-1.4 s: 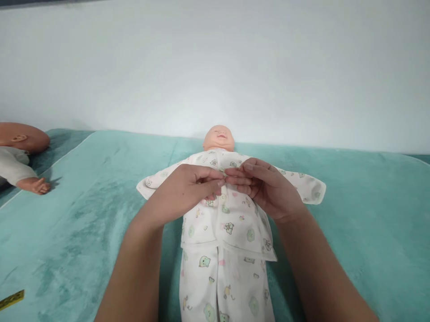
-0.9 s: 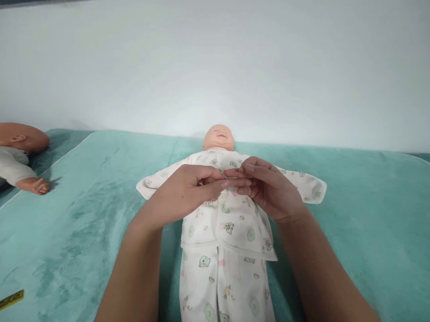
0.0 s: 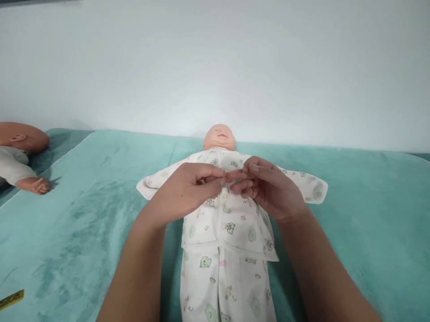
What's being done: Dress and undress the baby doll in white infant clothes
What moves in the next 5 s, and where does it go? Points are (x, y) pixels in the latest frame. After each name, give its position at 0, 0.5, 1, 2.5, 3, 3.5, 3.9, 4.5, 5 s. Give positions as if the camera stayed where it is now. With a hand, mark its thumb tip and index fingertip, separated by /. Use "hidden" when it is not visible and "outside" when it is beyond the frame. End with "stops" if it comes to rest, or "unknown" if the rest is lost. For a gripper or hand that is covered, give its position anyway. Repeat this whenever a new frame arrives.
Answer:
white animal-print baby shirt: (228, 208) (228, 208) (228, 208) (228, 208) (228, 208) (228, 205) (227, 203) (231, 201) (227, 196)
left hand: (220, 183)/(215, 197) (217, 182)/(214, 197) (217, 181)/(215, 195) (211, 165)/(217, 175) (200, 160)/(203, 156) (147, 197)/(138, 184) (141, 199)/(139, 186) (130, 199)/(134, 183) (156, 190)/(150, 175)
right hand: (249, 166)/(249, 173) (246, 167)/(246, 174) (244, 169)/(244, 175) (239, 171)/(237, 177) (239, 164)/(233, 154) (296, 187)/(297, 178) (305, 191)/(307, 183) (324, 177)/(320, 165) (277, 186)/(273, 170)

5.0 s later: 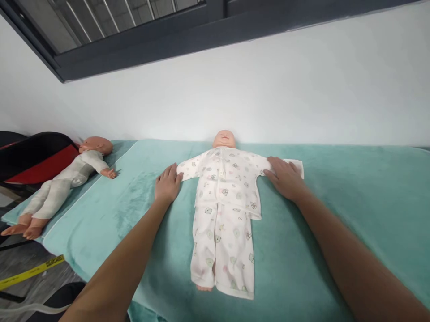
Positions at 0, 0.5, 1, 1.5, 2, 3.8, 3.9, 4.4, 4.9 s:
left hand: (180, 174)/(176, 165) (178, 176)/(173, 165) (172, 192)/(168, 180) (171, 196)/(171, 184) stops
right hand: (266, 172)/(265, 161) (272, 180)/(277, 166) (259, 246)/(247, 224) (205, 294)/(204, 297) (206, 312)/(198, 299) unknown

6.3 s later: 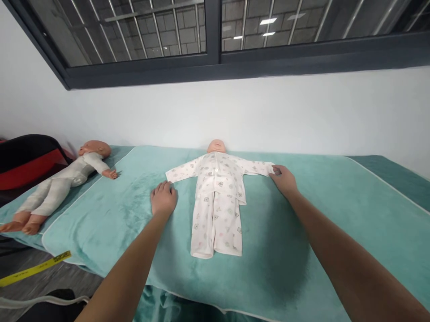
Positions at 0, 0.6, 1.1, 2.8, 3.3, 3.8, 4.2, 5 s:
white baby garment with teal print: hidden hidden hidden outside outside outside (154, 231) (262, 180)
left hand: (171, 190)/(172, 183) (172, 190)/(172, 183) (171, 190)/(171, 183) outside unknown
right hand: (271, 174)/(272, 167) (273, 168)/(272, 164) (262, 171)/(262, 167) (272, 197)/(273, 190) (272, 198)/(274, 190) (273, 198)/(274, 191) (274, 201)/(271, 193) (257, 181)/(272, 153)

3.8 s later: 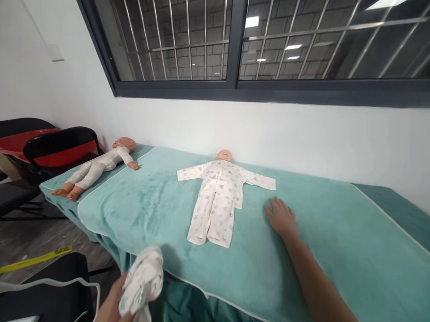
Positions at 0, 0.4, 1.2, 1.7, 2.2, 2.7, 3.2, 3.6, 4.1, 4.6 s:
white baby garment with teal print: (143, 282) (163, 212) (257, 186) (280, 211) stops
left hand: (137, 286)/(133, 260) (163, 204)/(153, 196) (209, 200)/(213, 189) (205, 205)/(209, 200) (219, 164)/(222, 159) stops
right hand: (268, 207)/(271, 202) (267, 209)/(267, 203) (249, 182)/(264, 164) (263, 209)/(272, 197) (228, 171)/(228, 165) (228, 162)/(225, 162) (225, 162)/(226, 162) (223, 163)/(226, 162) (223, 162)/(226, 165) (229, 159)/(228, 162)

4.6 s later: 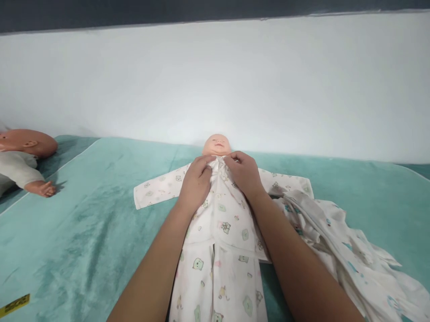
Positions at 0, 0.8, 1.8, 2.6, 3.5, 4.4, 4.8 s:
white animal-print baby shirt: (220, 201) (216, 207) stops
left hand: (208, 168)/(218, 160) (207, 187)/(218, 176) (215, 199)/(219, 191) (216, 198)/(217, 196) (210, 193)/(214, 197) (210, 199)/(214, 195) (206, 199)/(211, 199)
right hand: (228, 160)/(226, 165) (217, 184)/(220, 183) (215, 207)/(232, 213) (227, 207)/(231, 213) (221, 196)/(220, 200) stops

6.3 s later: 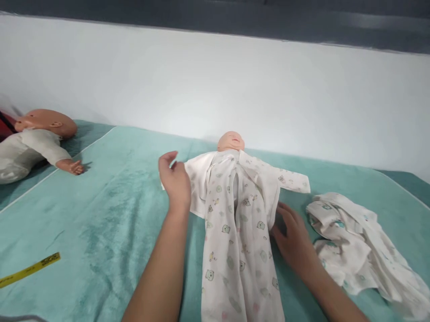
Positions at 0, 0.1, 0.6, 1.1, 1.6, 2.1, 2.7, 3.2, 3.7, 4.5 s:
white animal-print baby shirt: (237, 176) (237, 178) (235, 177) (236, 178) (238, 180) (236, 179) (235, 178) (235, 177) (232, 181) (229, 187)
baby doll in printed pajamas: (233, 197) (233, 197) (233, 197) (233, 197) (233, 197) (233, 197) (233, 197) (233, 197) (232, 199) (242, 203)
left hand: (183, 166)/(180, 156) (200, 166)/(204, 158) (209, 174)/(217, 167) (207, 169)/(213, 163) (207, 169)/(212, 162) (210, 163)/(211, 158) (194, 155)/(195, 157) (203, 158)/(205, 157) (196, 160)/(204, 152) (183, 173)/(191, 168)
right hand: (272, 224)/(271, 209) (268, 230)/(269, 213) (286, 204)/(286, 193) (273, 171)/(273, 175) (270, 176)/(270, 165) (260, 177)/(262, 165) (264, 175)/(263, 164) (214, 158)/(208, 157) (208, 169)/(206, 166) (206, 174)/(205, 167)

